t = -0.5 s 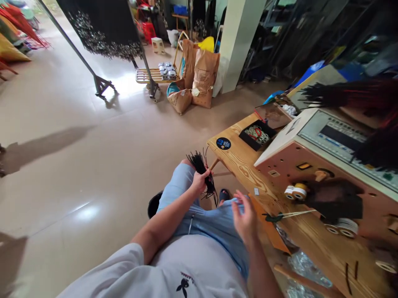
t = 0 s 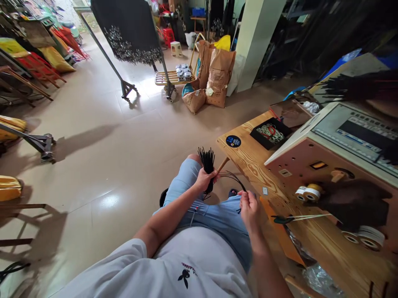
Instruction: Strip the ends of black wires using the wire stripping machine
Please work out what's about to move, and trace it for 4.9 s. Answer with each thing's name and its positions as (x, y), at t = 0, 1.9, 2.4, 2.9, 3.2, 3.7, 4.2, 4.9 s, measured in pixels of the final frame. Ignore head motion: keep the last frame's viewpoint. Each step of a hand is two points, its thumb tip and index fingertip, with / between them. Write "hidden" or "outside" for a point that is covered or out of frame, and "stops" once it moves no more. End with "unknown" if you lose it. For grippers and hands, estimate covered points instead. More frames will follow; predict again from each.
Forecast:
bundle of black wires: (208, 172) (186, 158) (179, 165) (183, 162) (178, 157) (187, 193) (196, 204) (200, 203)
single black wire: hidden (196, 158) (199, 167) (202, 176) (201, 171) (207, 190) hidden hidden
left hand: (219, 171)/(216, 172) (190, 157)/(190, 159) (183, 163)/(182, 166) (187, 159)/(186, 164) (184, 154)/(184, 158) (195, 199)/(198, 201) (208, 214)/(208, 216) (211, 216)/(211, 214)

